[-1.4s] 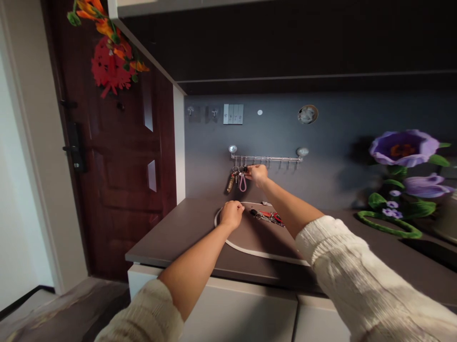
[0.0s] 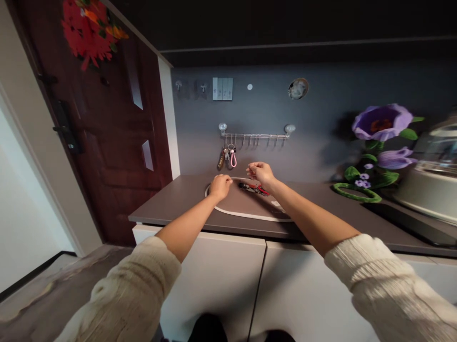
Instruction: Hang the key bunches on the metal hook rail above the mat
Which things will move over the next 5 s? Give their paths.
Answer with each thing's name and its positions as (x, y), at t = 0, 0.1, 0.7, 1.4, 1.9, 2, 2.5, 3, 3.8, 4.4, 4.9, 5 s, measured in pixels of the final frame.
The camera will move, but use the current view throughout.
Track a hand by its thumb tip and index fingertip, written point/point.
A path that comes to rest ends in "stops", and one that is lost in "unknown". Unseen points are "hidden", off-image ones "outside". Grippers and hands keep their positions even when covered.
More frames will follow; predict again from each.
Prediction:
small black-headed key: (243, 185) (243, 185) (243, 185) (239, 185) (240, 180) (242, 181) (245, 181) (246, 179) (246, 150) stops
left hand: (230, 181)/(232, 182) (230, 182)/(233, 182) (237, 182)/(241, 177) (237, 181)/(237, 182) (240, 174)/(241, 175) (242, 174)/(243, 175) (246, 174)/(247, 176) (244, 173)/(247, 173) (235, 177)/(239, 179) stops
right hand: (251, 166)/(250, 166) (253, 171)/(251, 171) (249, 186)/(248, 184) (246, 184)/(247, 185) (247, 182)/(247, 182) (247, 180)/(247, 180) (248, 177)/(249, 179) (249, 175)/(250, 177) (249, 147)/(248, 148) (245, 146)/(245, 146) (246, 151)/(246, 151) (247, 153)/(246, 151)

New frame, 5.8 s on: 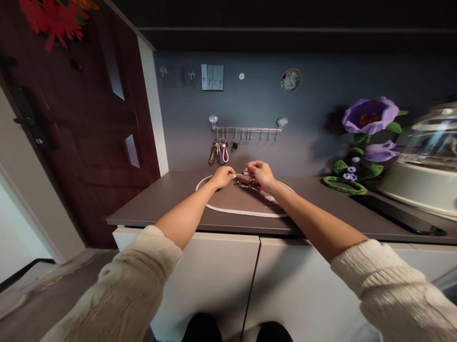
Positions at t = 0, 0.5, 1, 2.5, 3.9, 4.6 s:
small silver key bunch: (243, 183) (243, 183) (239, 180) (243, 177) (243, 150) (241, 146)
right hand: (249, 165)/(247, 166) (245, 178)/(243, 180) (244, 177)/(242, 179) (244, 170)/(243, 172) (247, 142)/(246, 146) (245, 138)/(243, 141)

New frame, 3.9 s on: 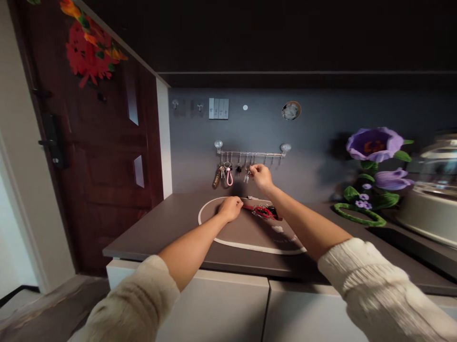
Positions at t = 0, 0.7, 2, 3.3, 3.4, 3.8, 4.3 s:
left hand: (242, 203)/(243, 207) (242, 203)/(243, 207) (242, 203)/(244, 207) (247, 204)/(249, 205) (247, 204)/(249, 206) (248, 204)/(250, 206) (253, 203)/(256, 203)
right hand: (251, 167)/(250, 170) (248, 163)/(246, 165) (251, 172)/(251, 170) (262, 208)/(259, 208) (261, 208)/(260, 208) (267, 208)/(261, 207) (264, 199)/(260, 201)

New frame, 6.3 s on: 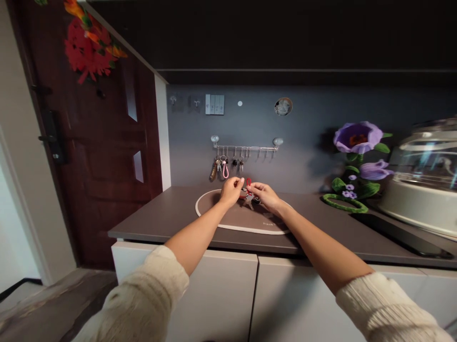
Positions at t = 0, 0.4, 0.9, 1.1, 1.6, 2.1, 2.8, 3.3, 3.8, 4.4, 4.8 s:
key bunch with red cord: (248, 193) (256, 178) (254, 169) (253, 168) (248, 162) (248, 165) stops
left hand: (243, 179)/(243, 185) (242, 187)/(242, 192) (241, 189)/(242, 194) (242, 189)/(242, 194) (240, 188)/(240, 194) (240, 189)/(240, 195) (240, 188)/(240, 195) (239, 189)/(239, 194) (238, 187)/(238, 193) stops
right hand: (247, 187)/(248, 191) (253, 173)/(253, 176) (252, 163)/(251, 163) (250, 162)/(250, 162) (246, 157)/(244, 157) (246, 160)/(245, 160) (247, 163)/(246, 163) (248, 165)/(247, 166) (247, 172)/(246, 169) (248, 188)/(247, 188) (245, 192)/(246, 191)

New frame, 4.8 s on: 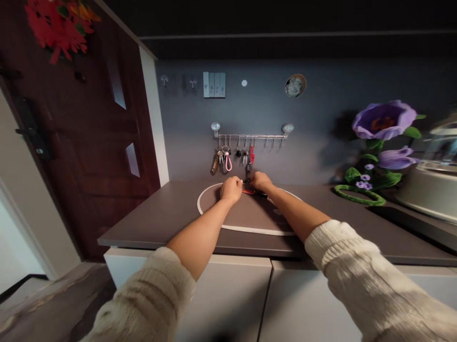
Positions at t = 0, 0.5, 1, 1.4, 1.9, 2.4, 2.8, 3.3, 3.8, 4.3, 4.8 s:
slim silver key on ring: hidden hidden (251, 184) (247, 183) (245, 180) (246, 181) (250, 173) (261, 152) (259, 152) stops
left hand: (241, 180)/(242, 184) (241, 181)/(242, 184) (241, 181)/(242, 184) (243, 178)/(245, 179) (242, 174)/(244, 176) (243, 174)/(244, 175) (246, 178)/(247, 180) (247, 182)/(248, 187) stops
right hand: (250, 185)/(251, 184) (250, 184)/(250, 184) (253, 182)/(253, 183) (250, 177)/(250, 178) (245, 175)/(246, 174) (245, 175)/(247, 177) (250, 170)/(251, 172) (260, 146)/(264, 149) (258, 149)/(260, 149) (259, 153)/(260, 152) (266, 164)/(267, 162)

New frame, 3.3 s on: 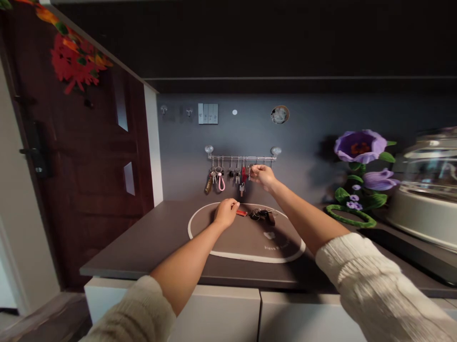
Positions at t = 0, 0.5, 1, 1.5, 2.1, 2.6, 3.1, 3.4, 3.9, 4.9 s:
key bunch with dark brown fob: (266, 217) (266, 217) (266, 217) (266, 217) (266, 217) (262, 222) (263, 224) (262, 227) (256, 225) (268, 191)
left hand: (238, 203)/(240, 207) (238, 203)/(239, 207) (236, 203)/(238, 207) (238, 205)/(240, 206) (244, 210)/(247, 213) (246, 212)/(248, 214) (246, 206)/(248, 209) (248, 204)/(248, 209) (243, 199)/(245, 204) (245, 204)/(244, 209)
right hand: (250, 168)/(253, 170) (249, 169)/(250, 170) (249, 173)/(251, 173) (256, 185)/(257, 182) (259, 209)/(256, 209) (258, 210)/(257, 210) (256, 204)/(257, 206) (253, 202)/(255, 204) (251, 204)/(253, 206) (265, 180)/(268, 181)

